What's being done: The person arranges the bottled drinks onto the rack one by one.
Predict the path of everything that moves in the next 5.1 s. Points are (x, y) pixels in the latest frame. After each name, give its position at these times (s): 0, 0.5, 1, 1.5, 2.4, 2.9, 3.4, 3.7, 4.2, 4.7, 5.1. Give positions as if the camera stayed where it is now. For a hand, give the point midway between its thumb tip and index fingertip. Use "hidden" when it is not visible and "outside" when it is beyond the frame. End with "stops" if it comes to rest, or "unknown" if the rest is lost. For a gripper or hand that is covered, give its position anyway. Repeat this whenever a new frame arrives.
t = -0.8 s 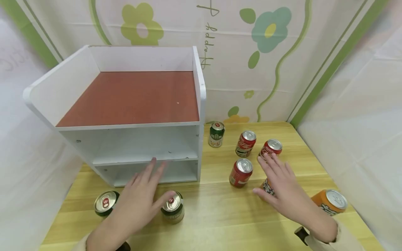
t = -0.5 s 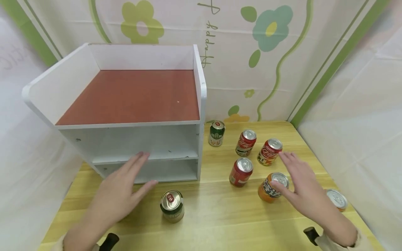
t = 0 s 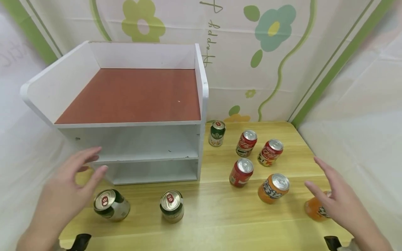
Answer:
orange Fanta can: (319, 208) (319, 208) (319, 208) (319, 208) (323, 205) (323, 205) (323, 205) (324, 203) (330, 196) (325, 190) (315, 184)
left hand: (101, 159) (78, 145) (85, 144) (85, 147) stops
right hand: (313, 170) (342, 169) (352, 181) (343, 193) (332, 199) (328, 205) (328, 204) (329, 203) (334, 195) (330, 190) (320, 181)

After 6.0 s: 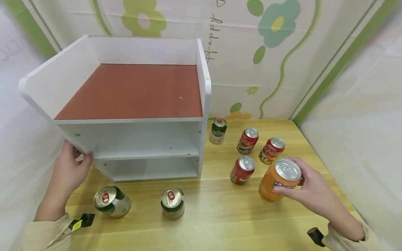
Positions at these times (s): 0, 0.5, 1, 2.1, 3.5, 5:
orange Fanta can: (280, 179) (264, 176) (245, 174) (187, 167) (115, 140) (87, 88)
right hand: (278, 178) (260, 173) (240, 171) (179, 169) (102, 136) (66, 78)

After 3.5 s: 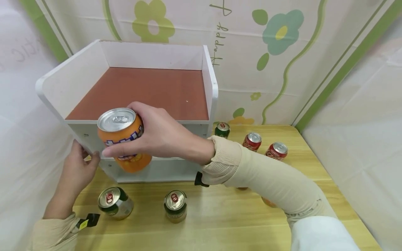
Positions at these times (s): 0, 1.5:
orange Fanta can: (124, 140) (100, 89)
right hand: (113, 136) (80, 79)

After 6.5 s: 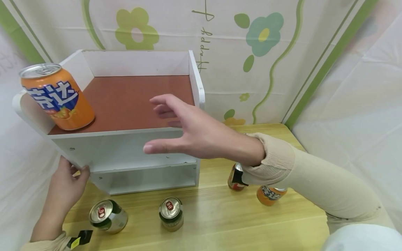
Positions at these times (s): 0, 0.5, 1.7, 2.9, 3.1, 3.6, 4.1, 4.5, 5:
right hand: (146, 125) (180, 131) (241, 139) (274, 162) (276, 167) (276, 177) (275, 181) (274, 183) (273, 187)

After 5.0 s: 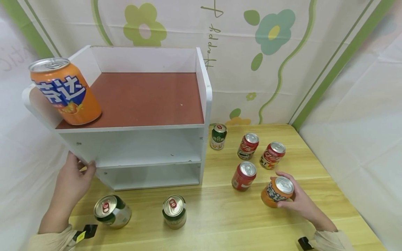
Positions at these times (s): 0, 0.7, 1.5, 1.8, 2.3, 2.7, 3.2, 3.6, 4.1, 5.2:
orange Fanta can: (277, 192) (277, 192) (277, 191) (277, 192) (278, 191) (278, 188) (275, 183) (272, 181) (263, 177) (236, 172)
right hand: (279, 190) (277, 187) (276, 185) (276, 185) (278, 183) (276, 181) (274, 178) (270, 176) (260, 172) (231, 167)

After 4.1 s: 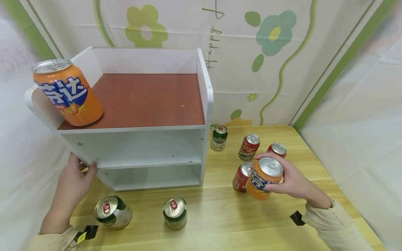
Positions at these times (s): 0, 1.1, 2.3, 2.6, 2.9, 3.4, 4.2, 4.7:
orange Fanta can: (264, 178) (237, 173) (185, 154) (178, 140) (164, 128) (145, 96) (140, 94) (139, 93)
right hand: (261, 173) (232, 168) (176, 148) (169, 130) (152, 117) (134, 78) (123, 76) (124, 74)

